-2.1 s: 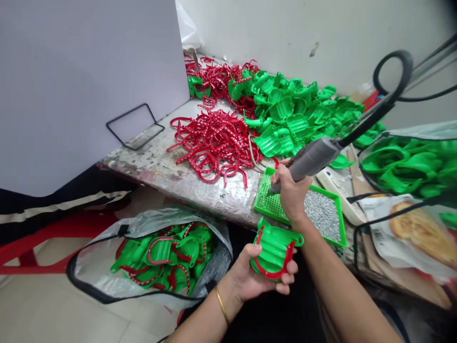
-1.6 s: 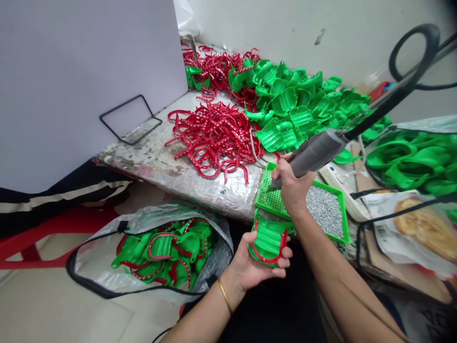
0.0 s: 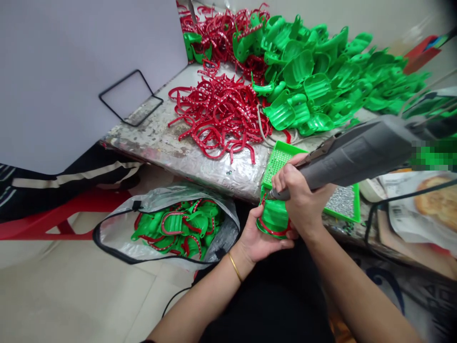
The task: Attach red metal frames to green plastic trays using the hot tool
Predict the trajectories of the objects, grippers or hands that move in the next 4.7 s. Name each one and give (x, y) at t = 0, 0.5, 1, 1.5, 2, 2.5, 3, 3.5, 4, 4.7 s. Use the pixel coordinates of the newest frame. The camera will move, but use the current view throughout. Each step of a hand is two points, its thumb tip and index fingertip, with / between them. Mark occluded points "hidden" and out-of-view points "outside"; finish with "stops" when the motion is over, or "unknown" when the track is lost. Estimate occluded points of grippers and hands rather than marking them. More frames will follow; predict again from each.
gray electric screwdriver: (346, 160) (346, 152) outside outside outside stops
green plastic tray with red rim: (275, 214) (276, 216) (204, 217) hidden hidden hidden hidden hidden hidden hidden
green plastic tray: (281, 114) (281, 114) (281, 114) (281, 114) (291, 113) (285, 101) (264, 95) (227, 92) (246, 142) (287, 200)
red U-shaped frame: hidden hidden hidden (286, 130) (286, 130) (286, 130) (279, 125) (281, 125) (303, 133) (290, 180)
left hand: (265, 206)/(287, 214) (268, 207)/(290, 212) (202, 231)/(201, 220) (253, 170)/(252, 162) (296, 102)/(308, 93) (289, 91)/(297, 67) (263, 77)/(269, 65) (223, 96)/(220, 89) (255, 155)/(245, 140) (284, 198)/(312, 208)
right hand: (284, 166)/(290, 164) (292, 157)/(295, 151) (385, 87)/(380, 89) (389, 112)/(412, 91) (340, 175)/(360, 154) (325, 178)/(327, 164) (289, 124)/(285, 116) (286, 125)/(291, 124) (315, 127)/(306, 129) (293, 174)/(283, 175)

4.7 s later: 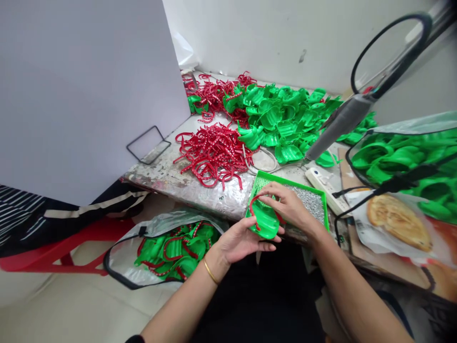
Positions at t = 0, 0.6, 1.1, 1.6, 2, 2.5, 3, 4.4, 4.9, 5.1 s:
gray electric screwdriver: (341, 126) (341, 126) (341, 126) (341, 126) (341, 126) (341, 126) (341, 126) (337, 126) (304, 145) (285, 158)
green plastic tray: (264, 218) (250, 207) (254, 210) (245, 203) (247, 206) (247, 207) (247, 209) (262, 229) (258, 225) (258, 224)
red U-shaped frame: (263, 202) (265, 191) (261, 208) (257, 209) (254, 217) (254, 217) (255, 219) (262, 244) stops
left hand: (253, 216)/(275, 223) (244, 205)/(259, 200) (243, 204)/(261, 202) (238, 209)/(258, 201) (243, 214)/(259, 203) (261, 225)/(260, 207) (262, 226)/(260, 208) (259, 237)/(277, 229) (257, 236)/(275, 228) (256, 235)/(275, 228)
right hand: (260, 198)/(255, 199) (274, 188)/(271, 185) (262, 194)/(262, 192) (267, 198)/(265, 199) (263, 209)/(263, 210) (261, 210)/(262, 211) (261, 213)/(264, 214) (312, 140)/(319, 132) (277, 152)/(279, 150) (265, 162)/(266, 161)

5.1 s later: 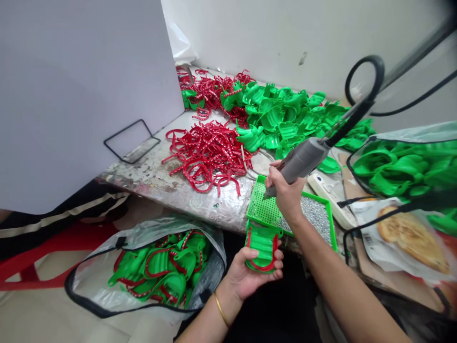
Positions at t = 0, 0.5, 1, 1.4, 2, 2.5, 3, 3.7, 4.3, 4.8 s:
gray electric screwdriver: (298, 165) (282, 168) (280, 167) (298, 163) (300, 202) (289, 209) (323, 170) (282, 168) (317, 168) (352, 211)
left hand: (258, 255)/(280, 245) (255, 252)/(278, 244) (254, 252)/(278, 244) (254, 252)/(277, 243) (255, 251)/(269, 244) (257, 252)/(268, 242) (257, 253)/(277, 244) stops
right hand: (271, 168)/(272, 166) (261, 171)/(263, 169) (261, 172)/(263, 170) (271, 168)/(273, 166) (261, 202)/(263, 197) (255, 206)/(262, 202) (276, 178)/(278, 174) (260, 172)/(261, 171) (280, 174)/(281, 171) (295, 207)/(298, 202)

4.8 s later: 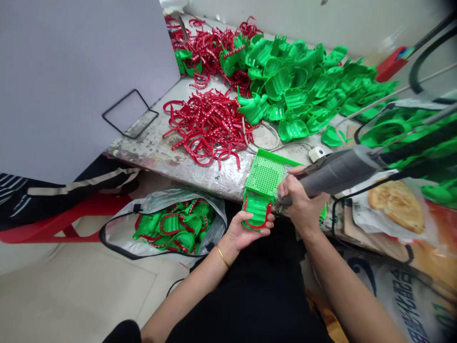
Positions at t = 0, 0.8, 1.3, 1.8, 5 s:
gray electric screwdriver: (333, 174) (321, 176) (282, 133) (282, 137) (333, 157)
left hand: (253, 216)/(272, 209) (250, 215)/(271, 209) (251, 216)/(270, 210) (250, 217)/(270, 209) (170, 219)/(170, 199)
right hand: (288, 176)/(291, 172) (284, 176)/(288, 171) (259, 138)/(261, 136) (259, 141)/(261, 139) (320, 146)/(339, 128)

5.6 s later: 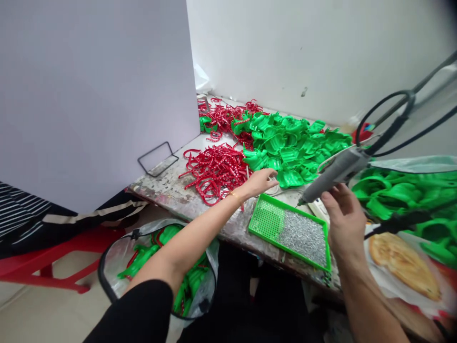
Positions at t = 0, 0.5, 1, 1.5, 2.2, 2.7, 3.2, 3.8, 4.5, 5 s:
gray electric screwdriver: (334, 174) (336, 165) stops
green plastic tray: (289, 178) (291, 174) (249, 228) (211, 234) (213, 234) (224, 226) (235, 226) (236, 230) (240, 235) (241, 237)
red U-shaped frame: hidden hidden hidden (232, 202) (239, 193) (258, 197) (249, 220) (255, 229) (246, 247) (246, 250)
left hand: (280, 184)/(281, 178) (285, 181)/(285, 182) (230, 239)/(238, 231) (197, 225)/(217, 216) (204, 225)/(219, 221) (216, 219)/(226, 211) (225, 216)/(243, 211) (230, 225)/(245, 220) (241, 241)/(247, 226) (238, 249)/(252, 231)
right hand: (324, 195)/(335, 182) (317, 215)/(318, 206) (256, 223)/(253, 217) (222, 231)/(219, 238) (245, 193)/(246, 193) (260, 198)/(261, 189) (256, 213)/(255, 205) (265, 221)/(264, 220) (255, 234)/(254, 235) (255, 236)/(254, 237)

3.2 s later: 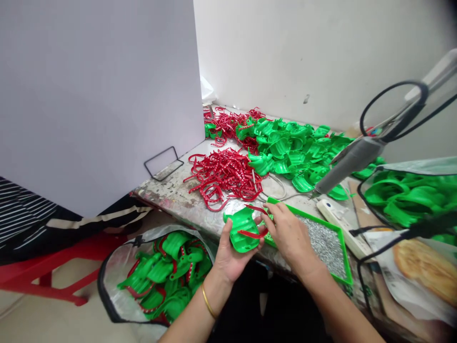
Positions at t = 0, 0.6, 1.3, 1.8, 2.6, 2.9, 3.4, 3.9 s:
green plastic tray: (243, 230) (244, 234) (248, 239) (250, 241) (250, 242) (252, 242) (256, 260) (267, 269)
red U-shaped frame: (257, 223) (264, 232) (256, 253) (256, 256) (256, 254) (257, 255) (258, 278) (268, 286)
left hand: (232, 219)/(250, 214) (238, 228)/(253, 224) (250, 246)/(255, 230) (248, 253)/(262, 235) (266, 268)/(265, 239) (265, 268)/(267, 241) (253, 269)/(270, 249) (261, 273)/(285, 263)
right hand: (265, 215)/(263, 208) (275, 224)/(274, 223) (265, 239)/(263, 240) (264, 242)/(263, 243) (264, 246)/(264, 248) (265, 248)/(267, 249) (271, 259)/(278, 234) (342, 217)/(372, 206)

